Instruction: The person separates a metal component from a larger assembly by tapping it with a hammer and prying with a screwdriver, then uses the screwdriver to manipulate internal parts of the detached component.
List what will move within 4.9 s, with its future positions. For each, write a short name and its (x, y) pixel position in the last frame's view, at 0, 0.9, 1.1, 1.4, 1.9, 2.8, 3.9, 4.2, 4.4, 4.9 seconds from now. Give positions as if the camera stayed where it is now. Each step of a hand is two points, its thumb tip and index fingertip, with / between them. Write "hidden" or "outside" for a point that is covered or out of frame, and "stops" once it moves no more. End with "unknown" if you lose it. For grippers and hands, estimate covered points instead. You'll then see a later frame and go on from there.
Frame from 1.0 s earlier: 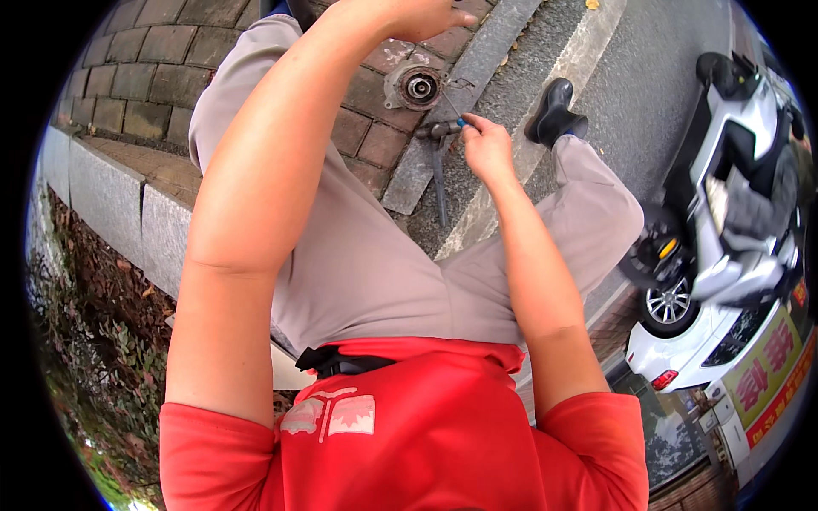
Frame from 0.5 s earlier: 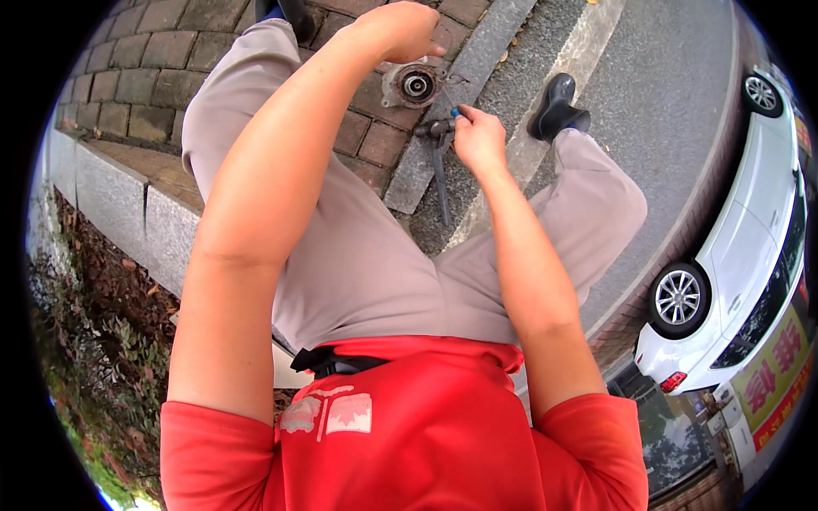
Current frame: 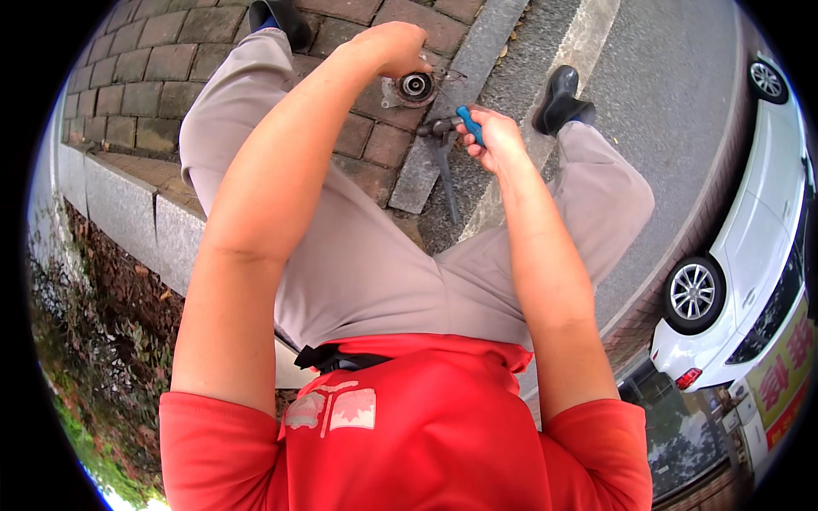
blue-handled screwdriver: (467, 120) (455, 120) (453, 126) (451, 128) (433, 126) (451, 124) (438, 133) (432, 131) (427, 129) (428, 138)
left hand: (426, 67)/(414, 47) (445, 61)/(426, 45) (455, 59)/(434, 44) (449, 56)/(430, 40) (458, 52)/(435, 38) (455, 45)/(433, 30) (454, 47)/(431, 31) (455, 46)/(434, 31) (458, 47)/(436, 35) (462, 49)/(439, 36)
right hand: (470, 116)/(463, 110) (458, 138)/(455, 137) (460, 134)/(458, 129) (460, 137)/(457, 131) (444, 141)/(444, 139) (458, 137)/(456, 124) (440, 147)/(444, 130) (437, 142)/(438, 130) (435, 142)/(437, 134) (426, 149)/(434, 138)

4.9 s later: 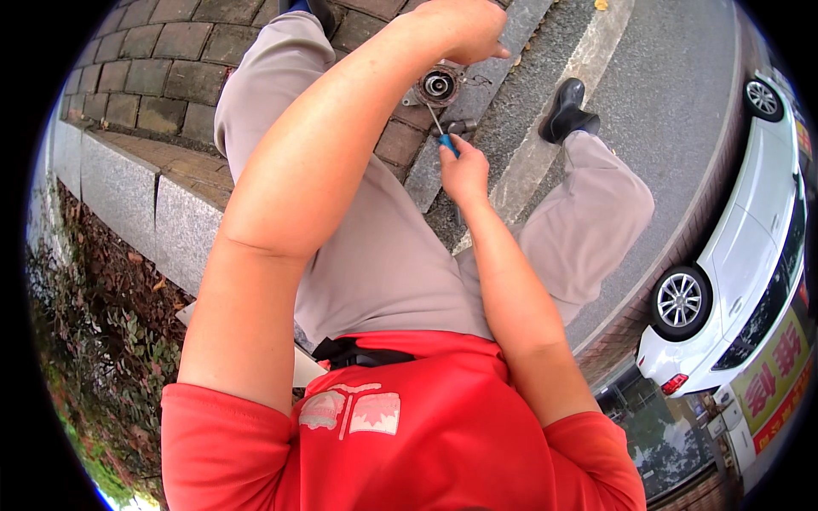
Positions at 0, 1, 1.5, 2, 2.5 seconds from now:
blue-handled screwdriver: (445, 138) (441, 132) (435, 136) (430, 138) (428, 137)
left hand: (496, 55)/(474, 40) (505, 45)/(480, 28) stops
right hand: (443, 148)/(450, 138) (443, 142)/(448, 127) (440, 148)/(442, 125) (428, 152)/(435, 129) (423, 146)/(435, 126)

